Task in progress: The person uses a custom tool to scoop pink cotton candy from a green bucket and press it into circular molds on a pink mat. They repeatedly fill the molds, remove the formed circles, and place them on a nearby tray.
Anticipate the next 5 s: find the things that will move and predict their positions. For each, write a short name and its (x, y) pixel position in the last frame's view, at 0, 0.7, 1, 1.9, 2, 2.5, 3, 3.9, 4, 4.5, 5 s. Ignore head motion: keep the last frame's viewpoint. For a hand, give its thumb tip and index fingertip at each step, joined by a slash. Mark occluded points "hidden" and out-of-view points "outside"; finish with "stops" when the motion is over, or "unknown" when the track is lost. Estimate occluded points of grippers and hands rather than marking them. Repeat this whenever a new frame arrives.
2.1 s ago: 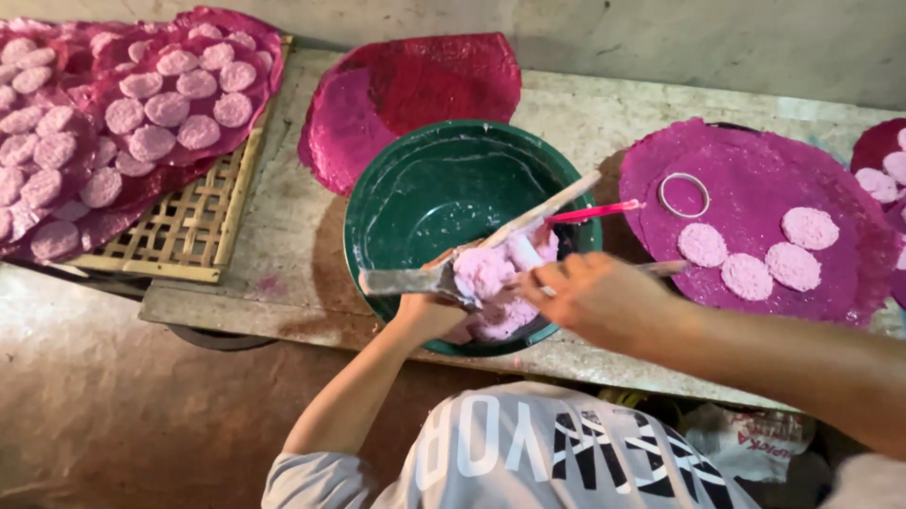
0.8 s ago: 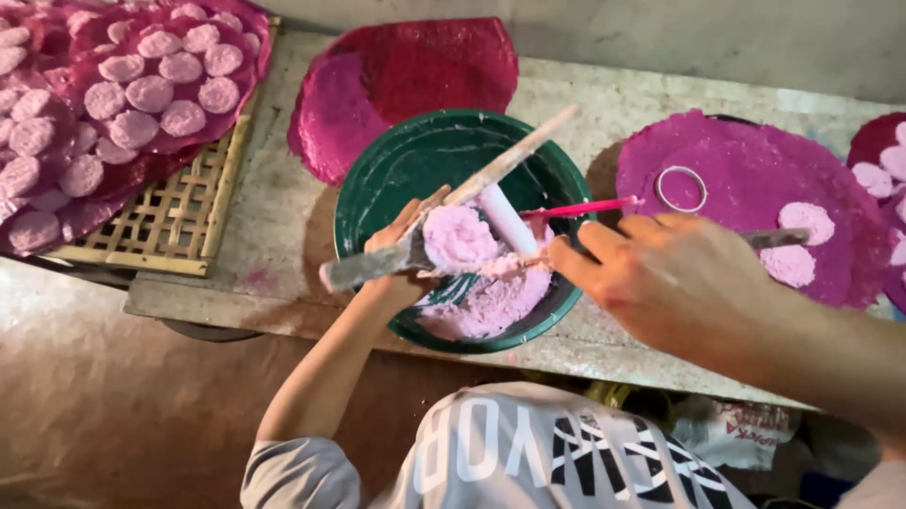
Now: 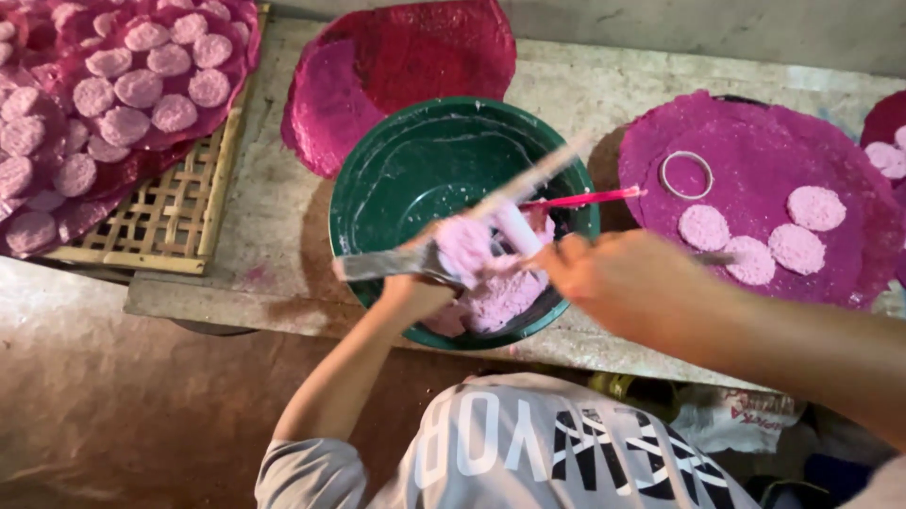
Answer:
wooden hand press with brass cylinder: (446, 247) (418, 224) (454, 224) (421, 196) (423, 187) (369, 157) (690, 284) (837, 287) (833, 281) (875, 289) outside
flat wooden spatula stick: (616, 260) (640, 214) (607, 246) (518, 223) (505, 251) (512, 267) (531, 242) stops
white ring mold: (687, 175) (687, 175) (687, 175) (687, 175) (687, 175) (687, 175) (687, 175) (687, 175) (687, 175) (687, 175) (713, 226)
large round magenta mat: (759, 201) (759, 201) (759, 201) (759, 201) (759, 201) (759, 201) (759, 201) (759, 201) (759, 201) (771, 192) (813, 183)
left hand: (478, 258)/(475, 222) (434, 227)/(411, 160) (486, 237)/(463, 167) (449, 201)/(424, 159) (446, 201)/(414, 154) (401, 205)/(391, 180) (600, 347)/(620, 305) (811, 312)/(812, 274) (775, 279)/(777, 233) (615, 209)/(604, 190) (709, 262)/(711, 232)
right hand: (584, 274)/(553, 250) (668, 249)/(639, 214) (538, 250)/(524, 224) (544, 269)/(534, 240) (533, 270)/(524, 241) (547, 286)/(531, 257) (850, 237)/(736, 159) outside/(841, 344) outside/(836, 339) (897, 367)/(836, 317) outside/(832, 319)

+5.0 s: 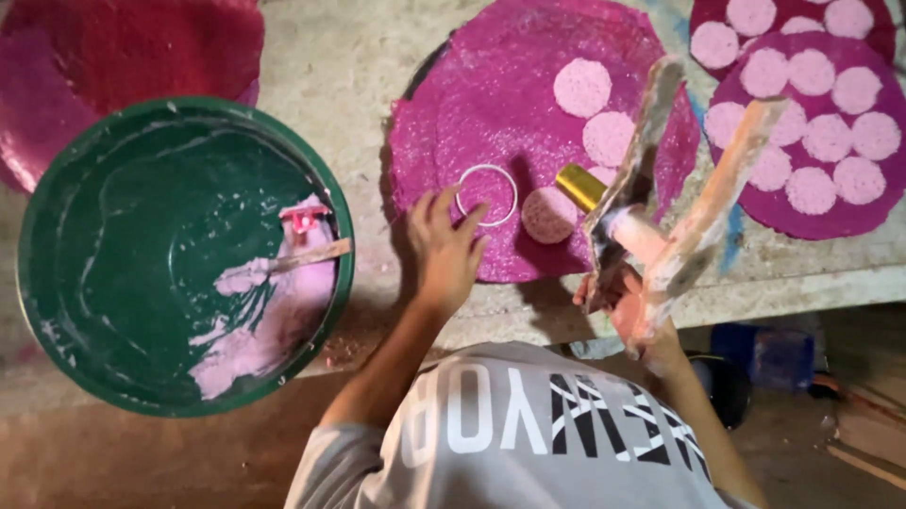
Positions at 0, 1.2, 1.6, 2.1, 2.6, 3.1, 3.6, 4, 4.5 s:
wooden hand press with brass cylinder: (644, 233) (527, 174) (530, 176) (511, 180) (526, 168) (557, 159) (755, 214) (769, 238) (594, 163)
white ring mold: (486, 195) (497, 206) (497, 206) (497, 206) (497, 206) (497, 206) (510, 171) (546, 157) (542, 168)
left hand: (482, 243)/(475, 211) (399, 101)/(413, 90) (414, 107)/(431, 101) (395, 89)/(416, 87) (413, 77)/(434, 76) (476, 155)/(468, 114) (513, 210)/(500, 118) (544, 194)/(540, 108) (472, 53)/(525, 64)
right hand: (641, 334)/(596, 281) (598, 183)/(597, 232) (589, 183)/(601, 239) (569, 186)/(575, 235) (582, 169)/(589, 223) (639, 213)/(579, 213) (791, 288)/(697, 252) (800, 315)/(715, 256) (658, 172)/(639, 228)

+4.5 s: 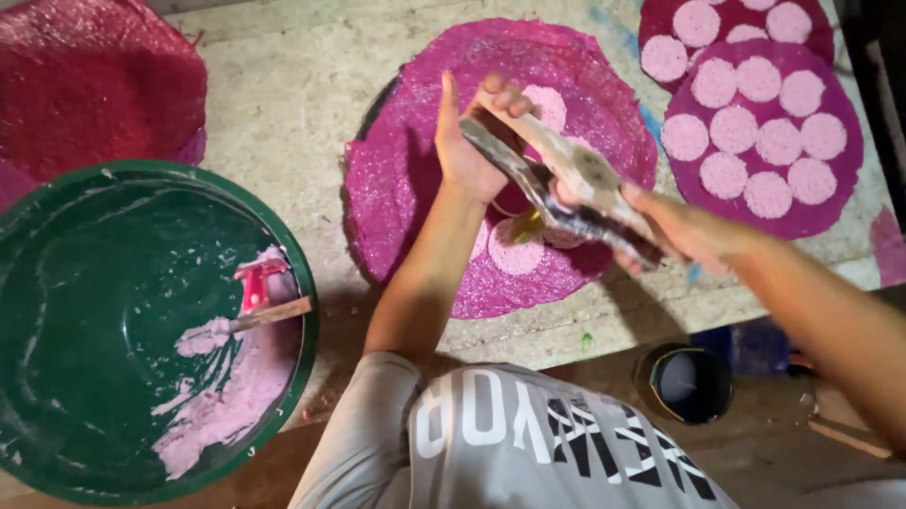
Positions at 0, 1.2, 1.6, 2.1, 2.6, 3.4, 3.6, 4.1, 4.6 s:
wooden hand press with brass cylinder: (566, 184) (534, 164) (526, 142) (521, 146) (698, 200) (727, 230) (730, 224) (728, 214) (473, 407)
white ring mold: (515, 191) (515, 191) (515, 191) (515, 191) (520, 185) (522, 186) (522, 187) (466, 152) (432, 175)
left hand: (435, 78)/(490, 89) (423, 81)/(449, 98) (413, 60)/(441, 79) (410, 86)/(452, 85) (497, 228)/(518, 203) (512, 215)/(522, 177) (535, 218)/(517, 147) (493, 189)/(450, 113) (522, 408)/(520, 393)
right hand: (630, 189)/(615, 243) (586, 166)/(599, 212) (584, 147)/(596, 181) (586, 184)/(576, 203) (714, 264)/(648, 255) (728, 294)/(671, 276) (729, 289)/(671, 271) (724, 288)/(666, 272) (569, 435)/(571, 367)

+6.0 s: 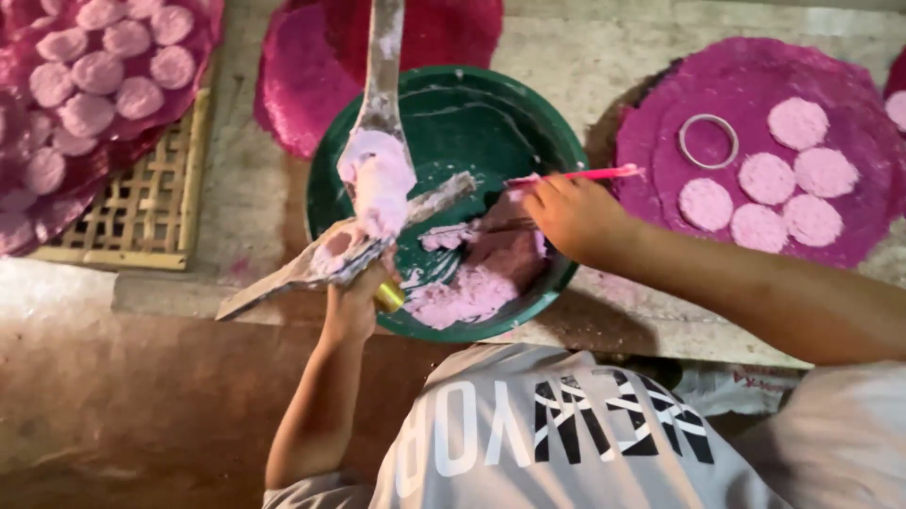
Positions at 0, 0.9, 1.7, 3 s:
wooden hand press with brass cylinder: (365, 219) (392, 232) (363, 183) (390, 221)
flat wooden spatula stick: (481, 229) (522, 233) (445, 195) (607, 210)
left hand: (384, 264)/(380, 237) (416, 238)/(395, 184) (376, 183)/(351, 154) (415, 234)/(398, 184)
right hand: (543, 222)/(534, 209) (565, 242)/(548, 244) (476, 241)/(440, 192) (571, 239)/(527, 197)

